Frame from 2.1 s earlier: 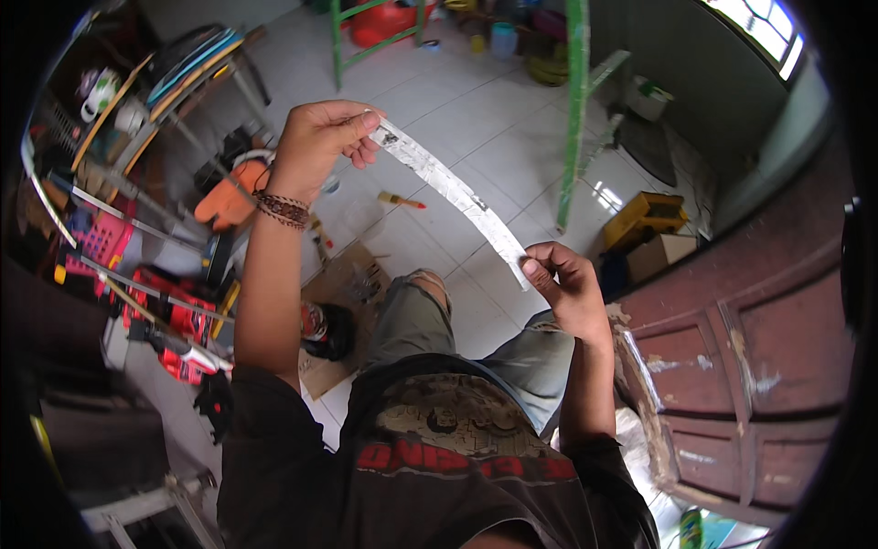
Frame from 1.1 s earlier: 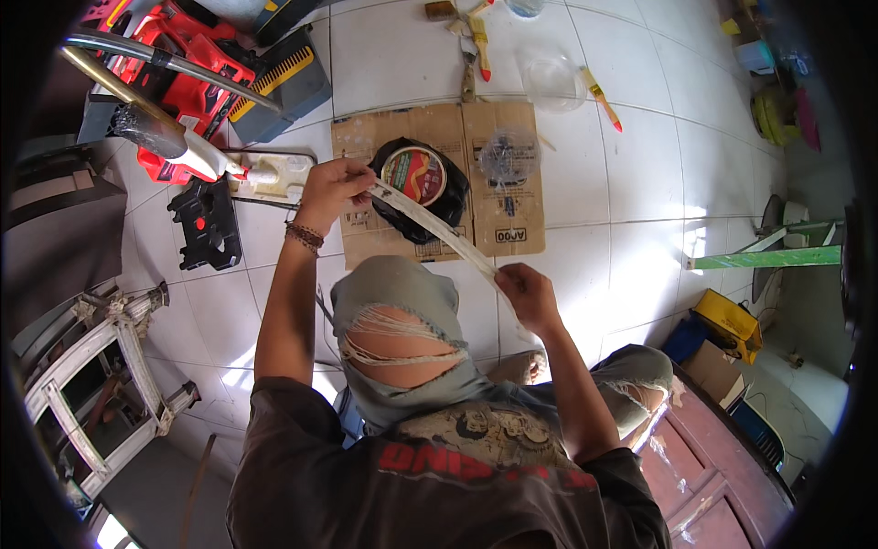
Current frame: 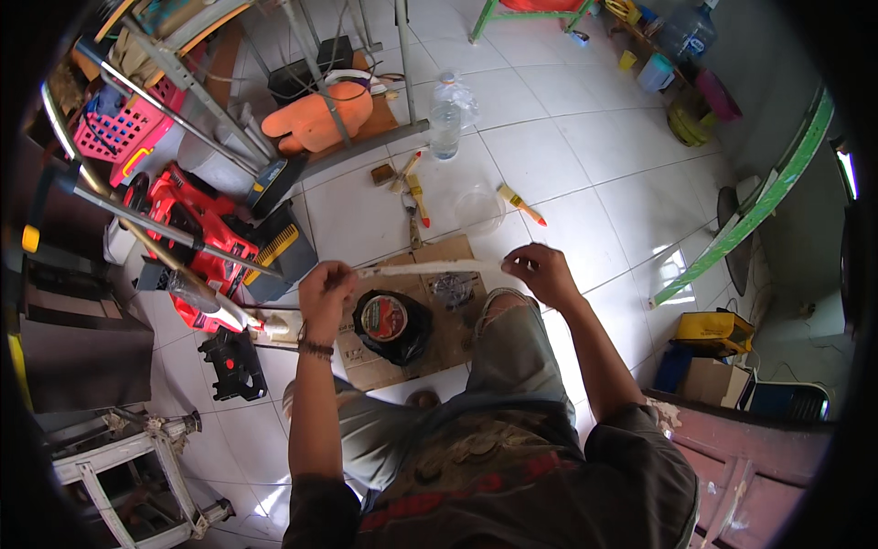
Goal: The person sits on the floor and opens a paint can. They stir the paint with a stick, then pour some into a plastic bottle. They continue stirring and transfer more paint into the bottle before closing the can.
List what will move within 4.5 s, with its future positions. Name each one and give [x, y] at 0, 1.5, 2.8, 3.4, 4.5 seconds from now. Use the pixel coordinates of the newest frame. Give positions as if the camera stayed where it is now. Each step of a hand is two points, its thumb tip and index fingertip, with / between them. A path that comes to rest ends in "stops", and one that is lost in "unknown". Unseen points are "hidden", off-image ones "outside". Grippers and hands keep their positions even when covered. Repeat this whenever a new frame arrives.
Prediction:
putty knife with wooden handle: [413, 228] [413, 228] [413, 228] [413, 228] [416, 206]
left hand: [354, 276]/[349, 272] [421, 133]/[406, 117] [458, 154]/[454, 148] [311, 259]/[304, 283] [418, 333]/[385, 292]
right hand: [506, 267]/[508, 261] [437, 105]/[434, 99] [460, 150]/[461, 136] [484, 263]/[484, 270] [415, 226]/[423, 216]

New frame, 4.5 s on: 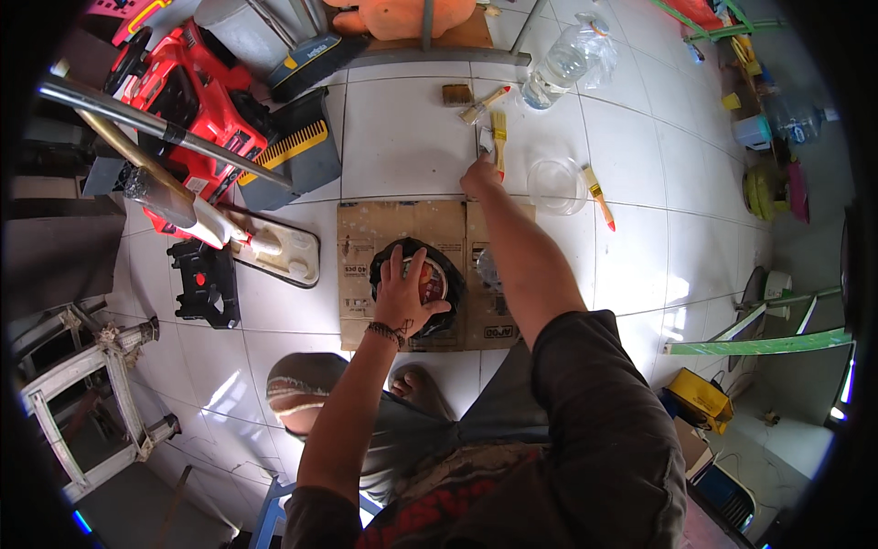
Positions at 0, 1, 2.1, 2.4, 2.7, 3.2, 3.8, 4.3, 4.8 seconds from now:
putty knife with wooden handle: [481, 151] [461, 394] [477, 317] [477, 326] [473, 344] [469, 341] [473, 344] [466, 338] [473, 333]
paint can in black plastic bag: [417, 288] [399, 315] [419, 286] [421, 291] stops
left hand: [443, 308]/[419, 247] [437, 349]/[438, 343] [413, 253]/[397, 232] [412, 256]/[411, 243] [418, 262]/[424, 251] [416, 266]/[425, 251] [418, 266]/[431, 253] [425, 265]/[435, 255] [417, 271]/[412, 248]
right hand: [468, 171]/[480, 163] [468, 382]/[463, 380] [460, 305]/[468, 304] [461, 300]/[473, 312] [459, 315]/[471, 331] [462, 314]/[461, 329] [459, 310]/[469, 328] [460, 312]/[461, 330] [458, 295]/[471, 312]

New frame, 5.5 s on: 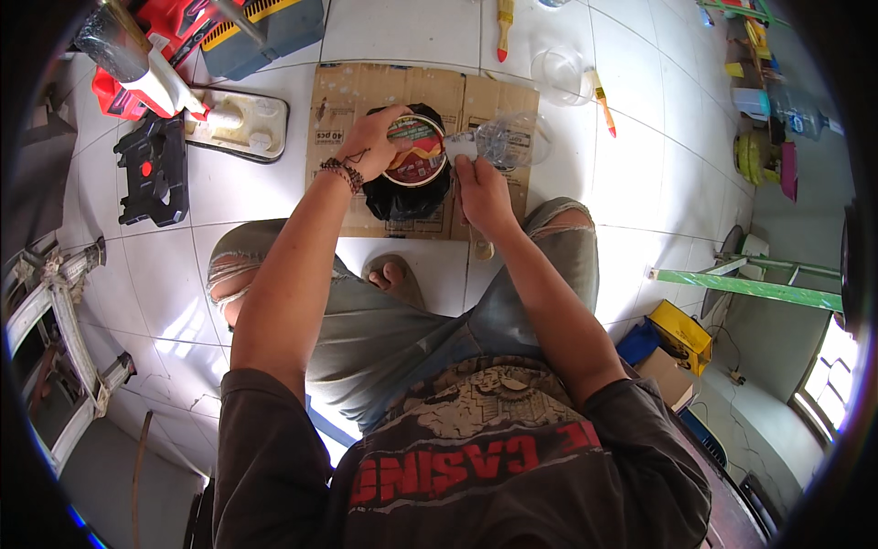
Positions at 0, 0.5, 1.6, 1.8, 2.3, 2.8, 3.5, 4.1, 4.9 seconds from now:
putty knife with wooden handle: [471, 189] [467, 193] [472, 221] stops
thin wooden stick: hidden hidden [564, 140] [564, 140] [576, 151] [537, 471] [704, 159] [715, 167] [694, 55]
left hand: [410, 143]/[407, 112] [410, 139]/[409, 109] outside/[413, 61] outside/[414, 65] [177, 144]/[214, 235] [614, 316]/[631, 286] [278, 160]/[274, 159] [652, 139]/[628, 129] [351, 84]/[331, 94]
right hand: [458, 158]/[458, 181] [464, 160]/[455, 182] [508, 219]/[518, 234] [561, 159]/[561, 155] [581, 180]/[584, 177] [660, 293]/[664, 286] [673, 109]/[667, 107] [697, 103]/[677, 98] [642, 26]/[649, 32]

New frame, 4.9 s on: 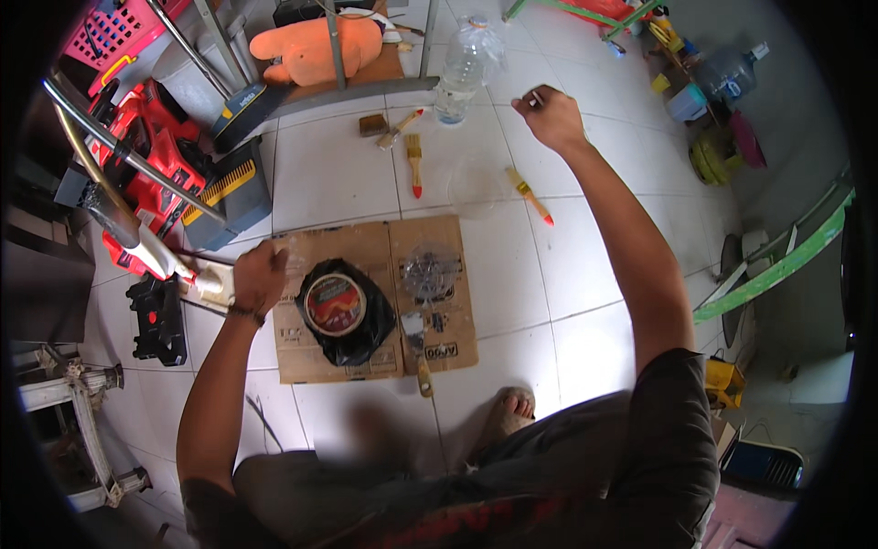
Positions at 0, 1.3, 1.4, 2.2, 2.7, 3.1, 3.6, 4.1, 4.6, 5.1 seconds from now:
thin wooden stick: [535, 100] hidden hidden [654, 324] [657, 307] [677, 305] [668, 288] [661, 276] hidden hidden
large clear plastic bottle: [462, 74] [540, 136] [537, 181] [526, 252] [527, 249] [532, 262] [528, 248] stops
thin clear plastic bag: [483, 44] [608, 99] [597, 161] [567, 229] [555, 218] [572, 246] [582, 228] [580, 181] [393, 196] [379, 221]
left hand: [286, 250]/[274, 260] [250, 311]/[238, 318] [250, 300]/[239, 305] [319, 254]/[304, 256] [501, 255]/[528, 219] [561, 240]/[573, 218] [576, 220]/[565, 214] [564, 161]/[548, 161] [359, 186]/[353, 201] [332, 202]/[319, 201]
right hand: [515, 101]/[528, 101] [590, 25]/[610, 16] [573, 81]/[594, 69] [552, 265]/[577, 198] [570, 252]/[570, 227] [589, 241]/[588, 229] [588, 207]/[587, 197] [607, 174]/[610, 154] [601, 240]/[595, 237] [518, 356]/[521, 352]

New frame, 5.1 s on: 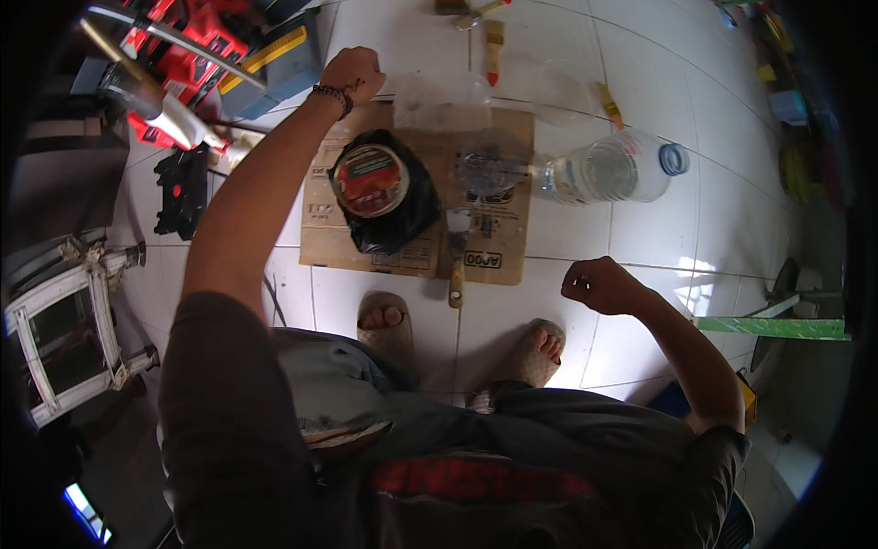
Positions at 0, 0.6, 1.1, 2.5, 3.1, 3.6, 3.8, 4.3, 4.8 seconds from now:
round paint can lid: [370, 180] [366, 187] [360, 188] [353, 185] [358, 189] [359, 189] [352, 187] [355, 198] [347, 197]
thin wooden stick: hidden hidden hidden [520, 284] [527, 283] [530, 286] [512, 278] [481, 240] [406, 220]
left hand: [387, 77]/[372, 75] [385, 204]/[370, 200] [377, 192]/[370, 186] [332, 153]/[335, 157] [328, 159]/[329, 163] [318, 153]/[326, 160] [308, 156]/[317, 162] [313, 173]/[322, 181] [320, 181]/[328, 179]
right hand: [565, 292]/[568, 288] [513, 300]/[516, 291] [522, 297]/[520, 284] [528, 267]/[527, 272] [536, 285]/[528, 283] [547, 306]/[535, 282] [543, 307]/[526, 280] [518, 294]/[511, 275] [433, 291]/[427, 278]

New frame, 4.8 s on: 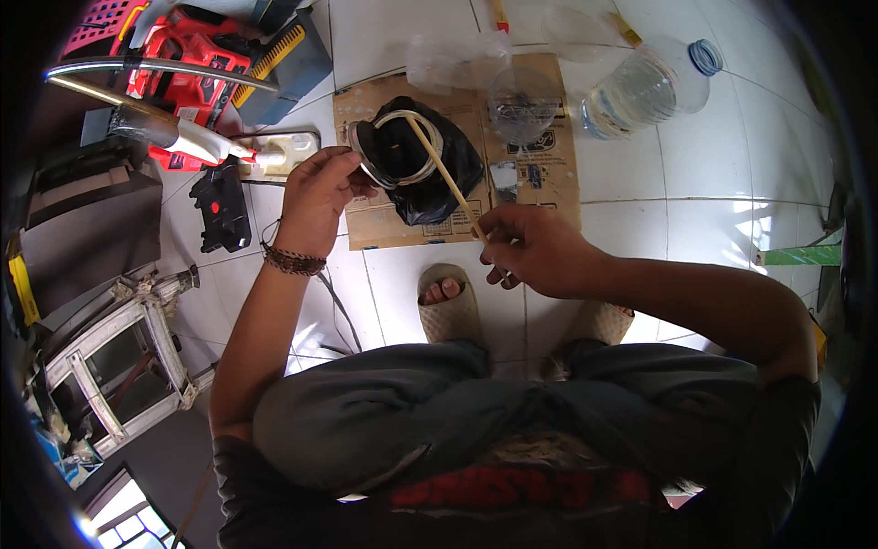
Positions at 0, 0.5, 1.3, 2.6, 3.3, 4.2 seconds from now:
round paint can lid: [370, 152] [372, 151] [373, 153] [370, 154] [345, 142] [348, 141]
thin wooden stick: [447, 178] [398, 188] [384, 191] [413, 173] [440, 186] [460, 173]
left hand: [349, 155]/[358, 152] [348, 153]/[357, 150] [348, 156]/[356, 155] [341, 156]/[349, 153] [312, 146]/[322, 146] [321, 144]/[331, 145]
right hand: [489, 248]/[481, 237] [432, 265]/[426, 246] [423, 268]/[415, 249] [452, 227]/[450, 227] [480, 235]/[483, 245] [523, 219]/[524, 209]

